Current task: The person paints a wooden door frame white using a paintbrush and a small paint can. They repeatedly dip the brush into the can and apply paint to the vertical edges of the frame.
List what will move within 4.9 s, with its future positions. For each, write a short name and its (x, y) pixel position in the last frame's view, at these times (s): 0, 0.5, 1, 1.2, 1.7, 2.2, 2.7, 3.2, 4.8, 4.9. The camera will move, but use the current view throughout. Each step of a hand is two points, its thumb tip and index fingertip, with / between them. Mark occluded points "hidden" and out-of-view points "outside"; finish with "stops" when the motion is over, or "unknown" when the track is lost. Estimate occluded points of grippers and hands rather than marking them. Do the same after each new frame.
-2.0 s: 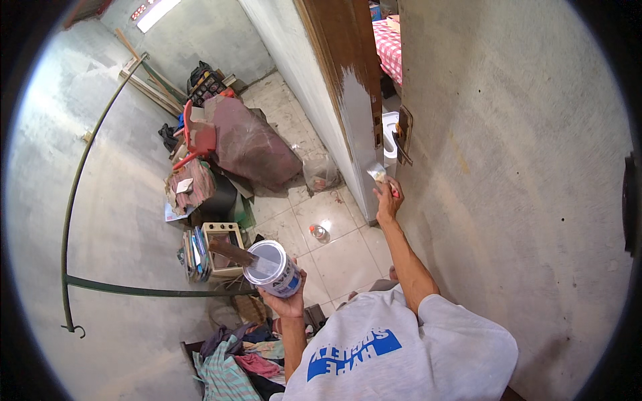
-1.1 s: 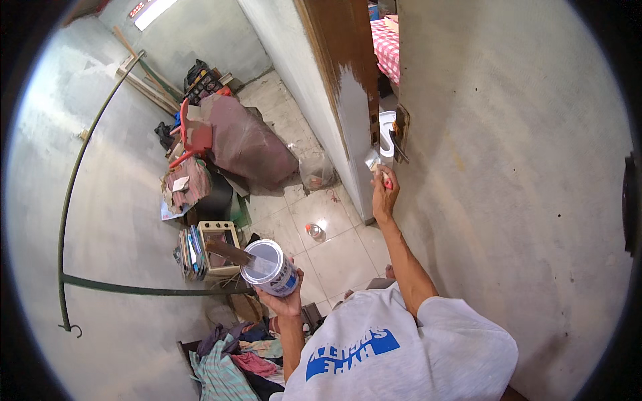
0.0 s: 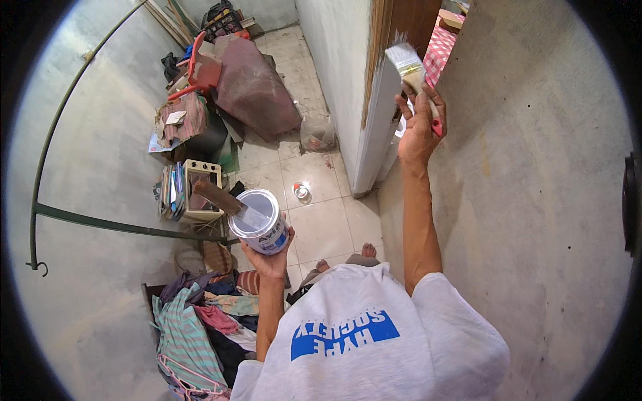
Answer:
paintbrush with red-tipped handle: (416, 82) (383, 166) (391, 139) (388, 168) (381, 160) (303, 177) (308, 181) (346, 173) (420, 119) (419, 122)
small paint can with wooden stir stick: (260, 222) (257, 225) (259, 228) (259, 225) (273, 216) (305, 203) (307, 202) (305, 198) (286, 197) (285, 198)
left hand: (239, 240)/(257, 214) (238, 242)/(257, 217) (236, 243)/(257, 220) (237, 238)/(258, 215) (248, 232)/(272, 207) (266, 213)/(295, 192) (268, 211)/(297, 192) (268, 208)/(298, 187) (262, 210)/(282, 188) (262, 210)/(282, 188)
right hand: (423, 97)/(422, 85) (384, 165)/(384, 163) (400, 150)/(400, 143) (392, 168)/(393, 166) (395, 156)/(393, 155) (292, 180)/(311, 173) (296, 188)/(317, 179) (360, 161)/(358, 161) (422, 123)/(423, 113) (421, 126)/(421, 116)

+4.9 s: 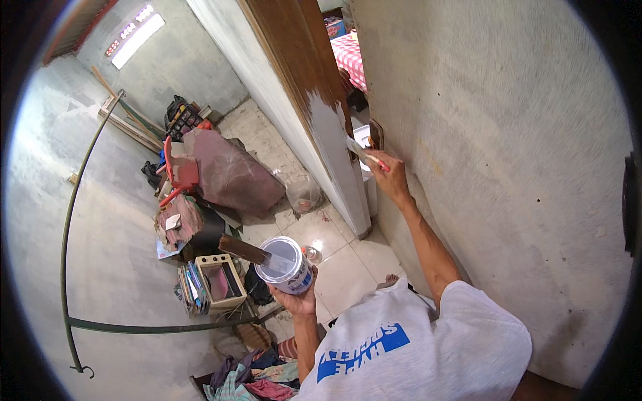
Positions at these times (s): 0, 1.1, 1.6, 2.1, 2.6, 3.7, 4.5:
paintbrush with red-tipped handle: (366, 155) (357, 73) (359, 94) (365, 144) (362, 138) (362, 148) (371, 172)
right hand: (369, 158)/(366, 149) (362, 89)/(359, 77) (360, 103)/(358, 93) (367, 148)/(367, 141) (363, 140)/(364, 131) (365, 164)/(364, 152) (371, 172)/(370, 165)

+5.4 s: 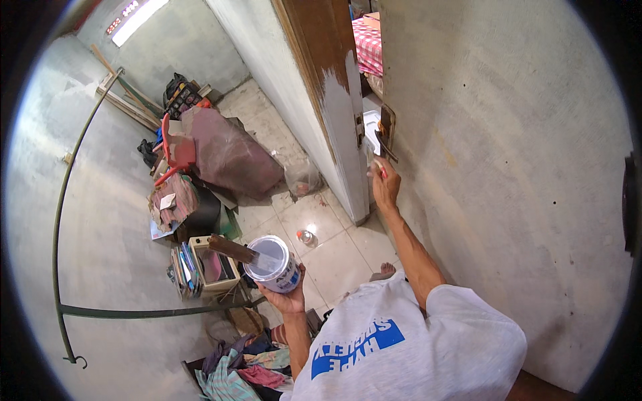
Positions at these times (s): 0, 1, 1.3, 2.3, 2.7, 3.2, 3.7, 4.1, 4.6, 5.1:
paintbrush with red-tipped handle: (375, 162) (382, 173) (371, 150) (374, 153) (366, 147) (358, 135) (358, 107) (357, 125) (355, 123) (361, 146)
left hand: (257, 283)/(267, 259) (254, 285)/(265, 260) (254, 285)/(264, 260) (256, 284)/(266, 259) (262, 290)/(271, 261) (262, 299)/(270, 268) (259, 300)/(266, 270) (261, 296)/(267, 264) (259, 294)/(265, 265) (257, 292)/(264, 263)
right hand: (371, 164)/(373, 156) (393, 174)/(388, 172) (389, 160)/(381, 158) (379, 157)/(378, 154) (373, 147)/(371, 148) (366, 135)/(362, 137) (374, 109)/(366, 108) (368, 127)/(363, 128) (363, 122)/(359, 125) (369, 146)/(365, 146)

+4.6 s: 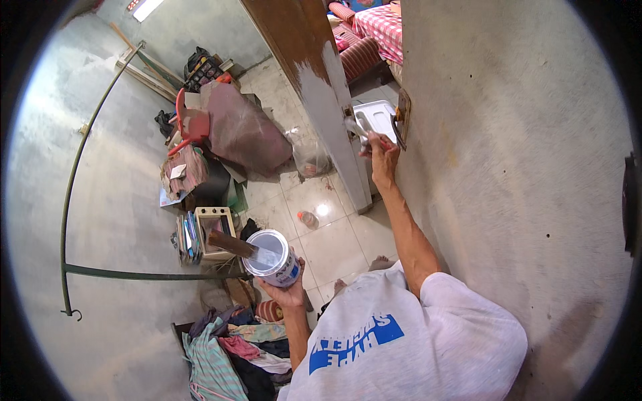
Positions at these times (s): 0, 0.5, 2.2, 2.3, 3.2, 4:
paintbrush with red-tipped handle: (363, 134) (366, 154) (367, 136) (366, 138) (369, 145) (371, 152)
right hand: (371, 135)/(367, 137) (374, 156)/(371, 154) (364, 132)/(366, 132) (363, 132)/(366, 132) (371, 148)/(373, 142) (374, 155)/(373, 145)

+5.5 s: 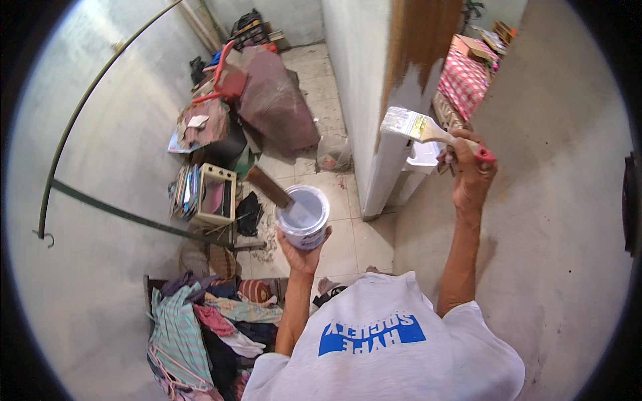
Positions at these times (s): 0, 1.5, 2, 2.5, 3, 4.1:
paintbrush with red-tipped handle: (433, 133) (344, 189) (366, 174) (375, 183) (374, 187) (425, 111)
small paint can with wooden stir stick: (303, 217) (327, 206) (326, 205) (323, 198) (329, 179) (310, 198)
left hand: (276, 230)/(295, 210) (291, 216)/(318, 196) (291, 216)/(319, 195) (288, 211)/(318, 190) (288, 193)/(326, 174) (279, 209)/(308, 188)
right hand: (452, 142)/(449, 136) (331, 188)/(343, 179) (378, 151)/(376, 158) (408, 188)/(398, 177) (379, 231)/(383, 220) (428, 126)/(431, 112)

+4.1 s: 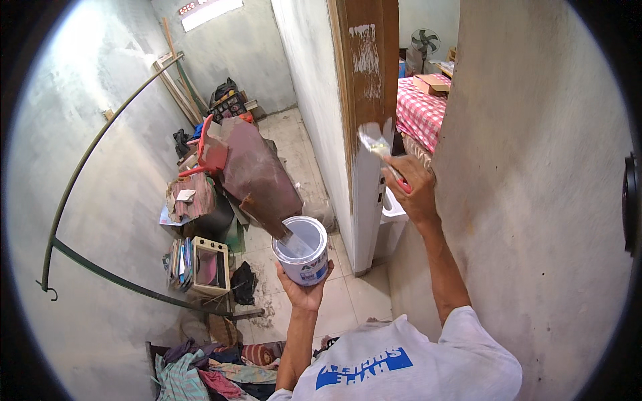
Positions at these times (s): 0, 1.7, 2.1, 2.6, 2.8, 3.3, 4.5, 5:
paintbrush with red-tipped handle: (384, 156) (395, 165) (394, 150) (402, 121) (386, 181) (375, 150) (384, 148) (381, 140)
small paint can with wooden stir stick: (302, 251) (296, 269) (298, 267) (298, 266) (298, 269) (298, 267) (295, 269) (294, 272)
left hand: (275, 263)/(299, 243) (272, 281)/(290, 262) (273, 280)/(293, 261) (273, 279)/(292, 260) (273, 279)/(292, 260) (273, 281)/(291, 261) (272, 284)/(290, 263) (270, 285)/(287, 266)
right hand: (390, 168)/(390, 156) (397, 169)/(397, 163) (394, 158)/(395, 144) (405, 140)/(406, 126) (390, 180)/(389, 172) (382, 164)/(380, 155) (390, 152)/(388, 143) (383, 151)/(382, 138)

